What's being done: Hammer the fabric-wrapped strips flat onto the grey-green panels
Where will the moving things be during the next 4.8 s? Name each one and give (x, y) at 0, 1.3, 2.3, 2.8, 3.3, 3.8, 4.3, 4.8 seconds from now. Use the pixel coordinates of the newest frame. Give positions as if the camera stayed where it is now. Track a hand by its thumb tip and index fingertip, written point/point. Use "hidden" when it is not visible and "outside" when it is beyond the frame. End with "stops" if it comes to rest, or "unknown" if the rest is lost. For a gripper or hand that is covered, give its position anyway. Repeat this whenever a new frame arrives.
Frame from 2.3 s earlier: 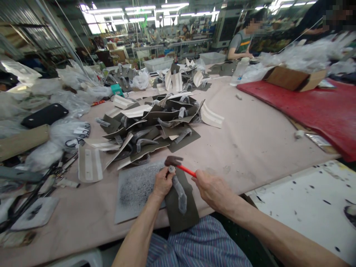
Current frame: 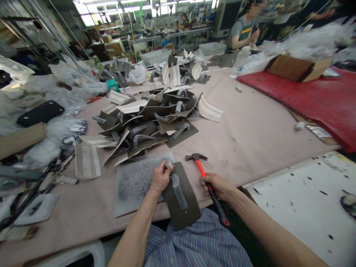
claw hammer with red and black handle: (202, 172) (202, 163) (207, 170) stops
small cylindrical metal punch: (167, 165) (171, 168) hidden hidden (143, 175) (142, 172) (160, 165) (164, 166)
grey-green panel with wrapped strip: (145, 141) (145, 141) (145, 141) (145, 141) (140, 145) (171, 193) (174, 195) (174, 195)
left hand: (172, 168)/(172, 165) (173, 172)/(175, 168) (149, 179)/(148, 175) (147, 177)/(147, 175) (147, 177)/(148, 174) (148, 172)/(144, 168) (165, 167)/(163, 164) (167, 170)/(168, 167)
right hand: (202, 178)/(203, 180) (200, 177)/(197, 168) unknown

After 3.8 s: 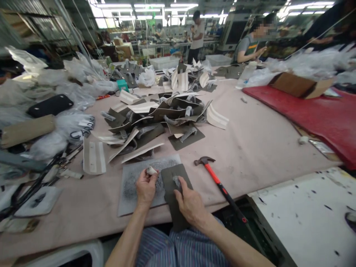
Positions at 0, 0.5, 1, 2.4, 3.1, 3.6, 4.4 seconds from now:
claw hammer with red and black handle: (213, 175) (213, 175) (213, 175) (219, 173) (219, 173) (219, 173) (206, 159)
small cylindrical metal punch: (150, 171) (169, 166) (172, 166) (174, 171) (157, 157) (168, 166) (174, 167)
left hand: (157, 172)/(152, 168) (174, 168)/(171, 165) (176, 171)/(176, 168) (176, 174)/(177, 171) (164, 158)/(160, 155) (173, 167)/(170, 164) (176, 172)/(178, 169)
right hand: (177, 190)/(179, 178) (197, 180)/(198, 172) (213, 183)/(215, 184) (199, 185)/(192, 172) (179, 186)/(182, 182) (196, 179)/(199, 174) (205, 172)/(206, 178)

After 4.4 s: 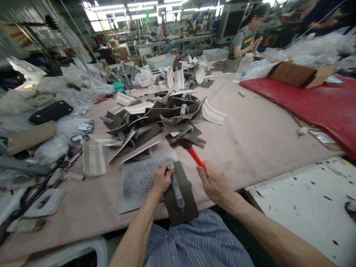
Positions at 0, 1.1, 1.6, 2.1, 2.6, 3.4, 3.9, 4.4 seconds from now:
claw hammer with red and black handle: (195, 156) (206, 173) (206, 173) (206, 173) (206, 173) (206, 173) (207, 172) (200, 154)
small cylindrical metal punch: (170, 166) (169, 168) (148, 171) (149, 172) (150, 173) (165, 163) (168, 164) (171, 165)
grey-green panel with wrapped strip: (141, 152) (141, 152) (141, 152) (141, 152) (139, 147) (179, 194) stops
left hand: (171, 171)/(173, 168) (173, 171)/(172, 167) (156, 171)/(154, 170) (146, 172)/(152, 174) (154, 174)/(154, 172) (171, 164)/(168, 161) (172, 166)/(171, 163) (173, 170)/(175, 167)
right hand: (197, 169)/(199, 175) (190, 189)/(181, 177) (183, 181)/(174, 177) (131, 178)/(125, 165) (144, 147)/(144, 149) (188, 190)/(191, 190) (210, 180)/(212, 179) (199, 167)/(201, 171)

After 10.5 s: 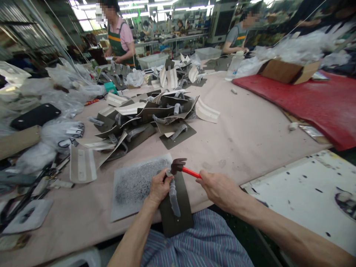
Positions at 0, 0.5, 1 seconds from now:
claw hammer with red and black handle: (191, 173) (198, 160) (207, 169)
small cylindrical metal punch: (169, 174) (169, 171) (153, 165)
left hand: (171, 175)/(173, 172) (172, 175)/(172, 172) (160, 167)/(157, 166)
right hand: (198, 176)/(202, 181) (193, 178)/(192, 169) (176, 195)/(170, 193)

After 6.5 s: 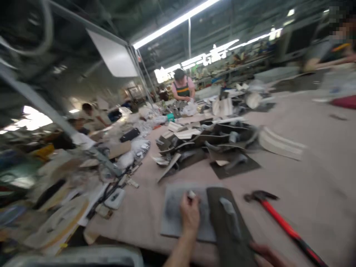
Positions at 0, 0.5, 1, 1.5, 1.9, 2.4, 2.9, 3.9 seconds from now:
claw hammer with red and black handle: (279, 220) (279, 220) (279, 220) (279, 220) (279, 220) (285, 222) (270, 205) (266, 211)
small cylindrical metal punch: (192, 196) (211, 196) (209, 197) (213, 195) (215, 196) (215, 196) (219, 200) (221, 201)
grey-green panel with wrapped strip and white backing: (229, 222) (235, 230) (234, 230) (230, 243) (232, 241) (234, 243) (234, 245) (234, 245)
left hand: (197, 193)/(197, 193) (218, 201)/(215, 196) (215, 200)/(212, 197) (220, 198)/(216, 194) (221, 198)/(217, 195) (222, 200)/(220, 198) (223, 206)/(225, 202) (223, 207)/(225, 203)
right hand: (231, 231)/(230, 230) (251, 242)/(250, 236) (225, 216)/(228, 202) (219, 229)/(222, 216) (220, 230)/(222, 216) (288, 239)/(293, 232) (275, 215)/(275, 226) (276, 225)/(282, 234)

